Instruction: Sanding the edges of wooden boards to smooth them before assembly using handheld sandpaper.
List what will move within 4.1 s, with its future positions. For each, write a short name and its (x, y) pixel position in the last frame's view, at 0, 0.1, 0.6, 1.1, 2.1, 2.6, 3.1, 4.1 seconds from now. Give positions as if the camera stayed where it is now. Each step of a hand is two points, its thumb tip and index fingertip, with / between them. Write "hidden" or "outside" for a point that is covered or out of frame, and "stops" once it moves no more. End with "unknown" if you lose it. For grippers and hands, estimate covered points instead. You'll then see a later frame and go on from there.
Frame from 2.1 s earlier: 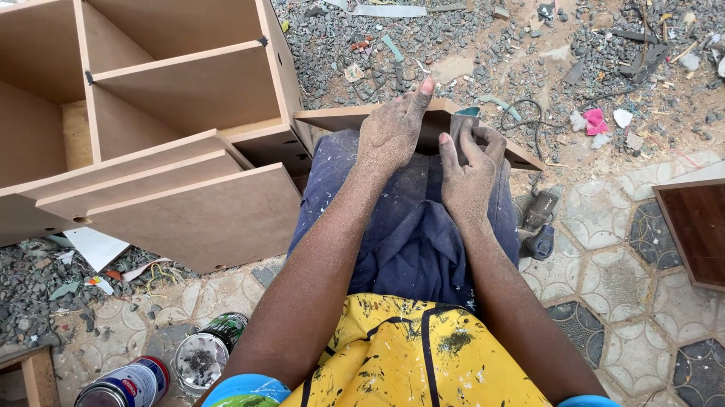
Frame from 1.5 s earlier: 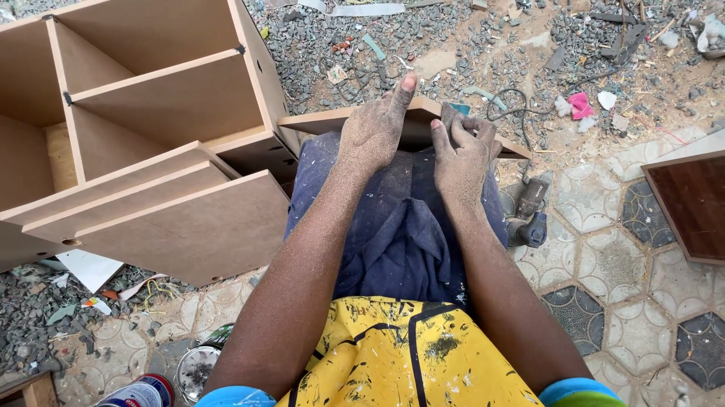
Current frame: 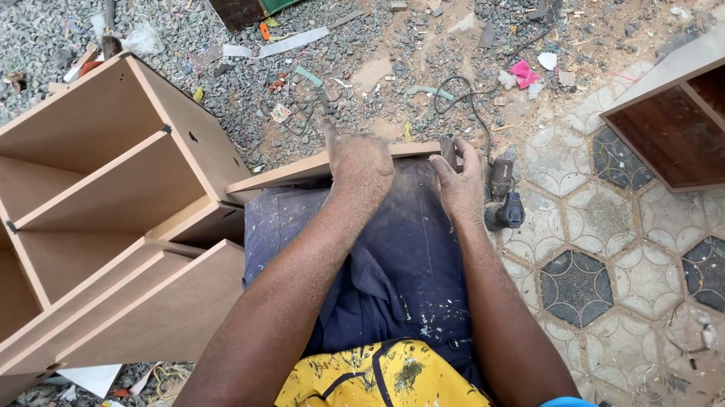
light brown wooden board: (338, 165) (339, 164) (343, 178) (350, 161) (349, 167) (338, 165) (342, 144) (356, 119)
folded gray and teal sandpaper: (449, 151) (454, 153) (426, 140) (421, 122) (461, 136) (414, 154) (416, 145) (422, 126)
left hand: (381, 157)/(375, 167) (390, 164)/(376, 171) (394, 164)/(390, 169) (400, 156)/(398, 165) (389, 167)/(386, 178) (384, 168)/(383, 179) (385, 98)/(363, 95) (327, 109)/(319, 114)
right hand: (436, 156)/(459, 138) (439, 156)/(466, 139) (432, 101)/(438, 108) (435, 96)/(437, 103) (476, 119)/(478, 123) (413, 146)/(416, 150) (371, 147)/(372, 154) (429, 98)/(430, 103)

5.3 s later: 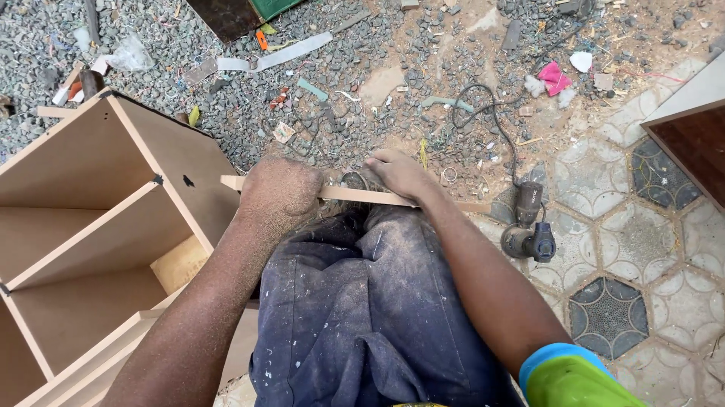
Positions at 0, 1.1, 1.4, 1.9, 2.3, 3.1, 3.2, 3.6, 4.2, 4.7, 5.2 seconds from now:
light brown wooden board: (353, 196) (361, 173) (357, 171) (354, 172) (345, 174) (360, 177) (360, 175) (357, 164) (368, 180) (370, 181) (365, 174)
folded gray and teal sandpaper: (372, 176) (416, 151) (399, 151) (396, 148) (396, 153) (445, 171) (403, 158) (468, 170) (487, 198) (489, 199) (479, 186)
left hand: (310, 187)/(300, 196) (371, 172)/(367, 179) (373, 165)/(373, 174) (371, 177)/(361, 180) (358, 180)/(355, 183) (375, 178)/(370, 184) (374, 177)/(370, 183) (409, 157)/(403, 165) (424, 169)/(414, 178) (420, 173)/(419, 183) (366, 159)/(364, 166)
right hand: (366, 164)/(365, 170) (426, 119)/(425, 119) (406, 126)/(401, 128) (404, 114)/(402, 116) (408, 125)/(405, 125) (447, 151)/(458, 142) (414, 136)/(415, 133) (450, 175)/(475, 161) (469, 206)/(490, 191) (474, 212)/(490, 192) (459, 189)/(492, 169)

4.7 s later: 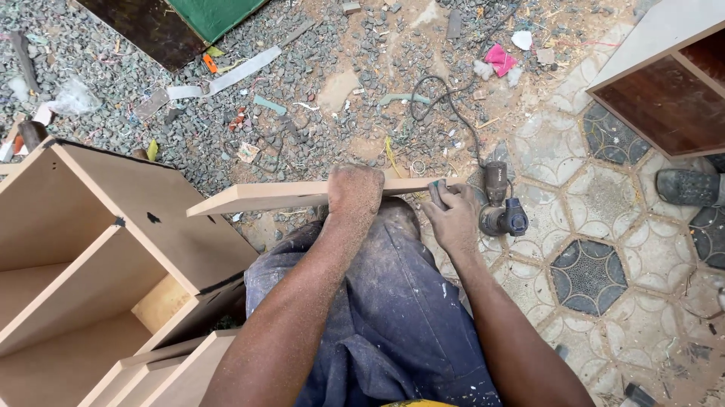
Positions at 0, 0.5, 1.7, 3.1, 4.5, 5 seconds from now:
light brown wooden board: (319, 196) (308, 192) (299, 187) (317, 199) (306, 204) (308, 204)
folded gray and teal sandpaper: (437, 192) (426, 181) (408, 149) (369, 169) (382, 165) (432, 186)
left hand: (367, 179)/(368, 189) (305, 177)/(306, 184) (303, 170)/(300, 172) (343, 195)/(346, 199) (359, 198)/(356, 200) (365, 188)/(366, 197)
right hand: (425, 208)/(437, 185) (407, 188)/(435, 163) (404, 139)/(411, 141) (369, 169)/(371, 155) (381, 161)/(386, 151) (419, 196)/(442, 174)

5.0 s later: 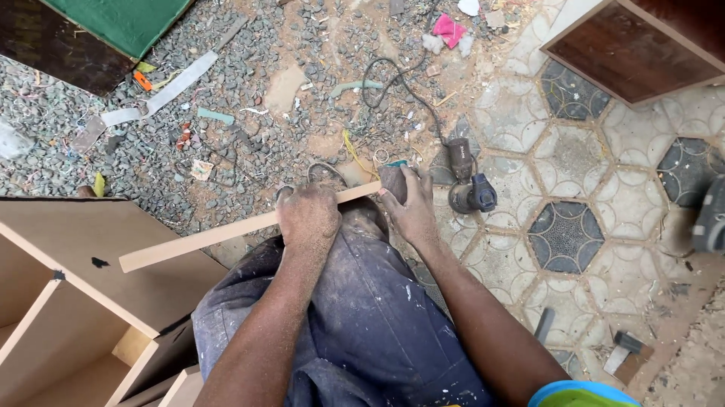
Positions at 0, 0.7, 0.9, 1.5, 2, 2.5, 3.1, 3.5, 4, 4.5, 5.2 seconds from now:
light brown wooden board: (263, 223) (267, 222) (270, 224) (276, 226) (277, 227) (279, 224) (278, 227) (272, 233) (269, 230) (267, 229) (252, 235)
folded gray and teal sandpaper: (393, 180) (399, 188) (410, 185) (414, 168) (351, 202) (419, 188) (414, 162) (417, 147) (407, 128) (418, 184) (362, 186)
left hand: (321, 195)/(325, 204) (327, 203)/(327, 206) (325, 203)/(327, 207) (325, 205)/(327, 210) (328, 200)/(326, 186) (331, 196)/(331, 189) (331, 197)/(331, 195) (328, 204)/(328, 206) (328, 210)/(326, 213) (326, 210)/(325, 212) (315, 209)/(315, 173)
right hand: (380, 193)/(402, 165) (391, 207)/(403, 178) (399, 204)/(411, 175) (409, 184)/(413, 156) (363, 219)/(340, 191) (414, 196)/(418, 169) (401, 140)/(426, 165) (422, 111)/(430, 122) (408, 110)/(415, 112) (405, 174)/(404, 164) (361, 189)/(358, 195)

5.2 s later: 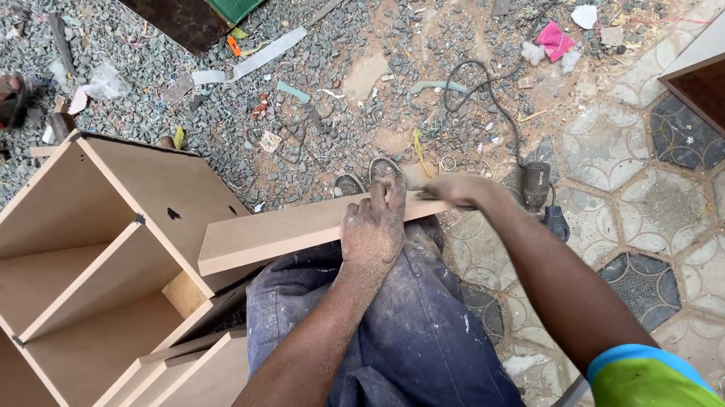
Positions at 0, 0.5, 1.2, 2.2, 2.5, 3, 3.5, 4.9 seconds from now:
light brown wooden board: (322, 225) (332, 221) (310, 215) (312, 123) (329, 121) (335, 132) (333, 115) (287, 163)
folded gray and teal sandpaper: (436, 194) (503, 167) (435, 173) (435, 173) (426, 183) (425, 196) (440, 156) hidden
left hand: (388, 211)/(398, 175) (394, 207)/(393, 200) (406, 193)/(400, 193) (418, 151)/(411, 154) (411, 143)/(407, 146) (431, 147)/(440, 129) (420, 156)/(420, 133) (348, 157)/(321, 136)
right hand: (431, 196)/(424, 200) (501, 158)/(503, 154) (476, 168)/(457, 160) (402, 183)/(404, 173) (415, 216)/(411, 210) (423, 238)/(418, 231) (462, 169)/(466, 169) (379, 166)/(386, 150)

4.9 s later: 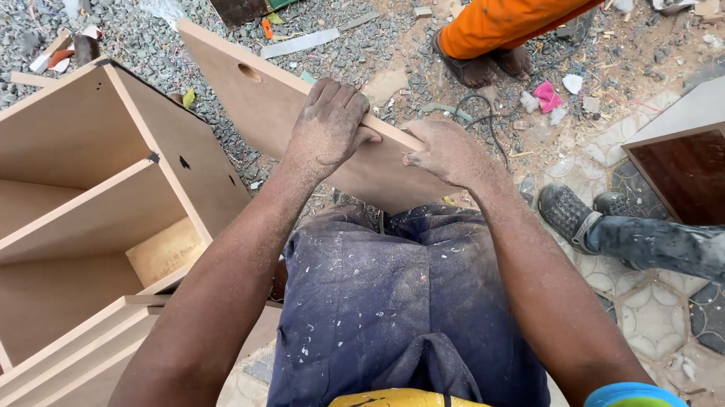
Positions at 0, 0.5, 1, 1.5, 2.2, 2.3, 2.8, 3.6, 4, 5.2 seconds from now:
light brown wooden board: (317, 130) (319, 183) (317, 205) (310, 216) (356, 214) (356, 218) (361, 213) (368, 204) (359, 210) (371, 217)
folded gray and teal sandpaper: hidden hidden hidden (430, 219) (531, 248) (520, 260) (478, 241) (463, 251) (488, 216) (402, 239)
left hand: (376, 142)/(359, 113) (387, 182)/(364, 171) (383, 200)/(359, 185) (387, 207)/(361, 194) (411, 205)/(401, 204) (414, 217)/(433, 197) (403, 207)/(385, 208) (404, 180)/(387, 187) (402, 186)/(383, 195) (396, 186)/(372, 171)
right hand: (408, 153)/(416, 142) (414, 173)/(413, 169) (413, 190)/(411, 178) (418, 190)/(418, 185) (539, 209)/(581, 205) (525, 216)/(567, 216) (436, 227)/(466, 197) (402, 214)/(450, 197) (459, 206)/(474, 193) (404, 229)/(402, 199)

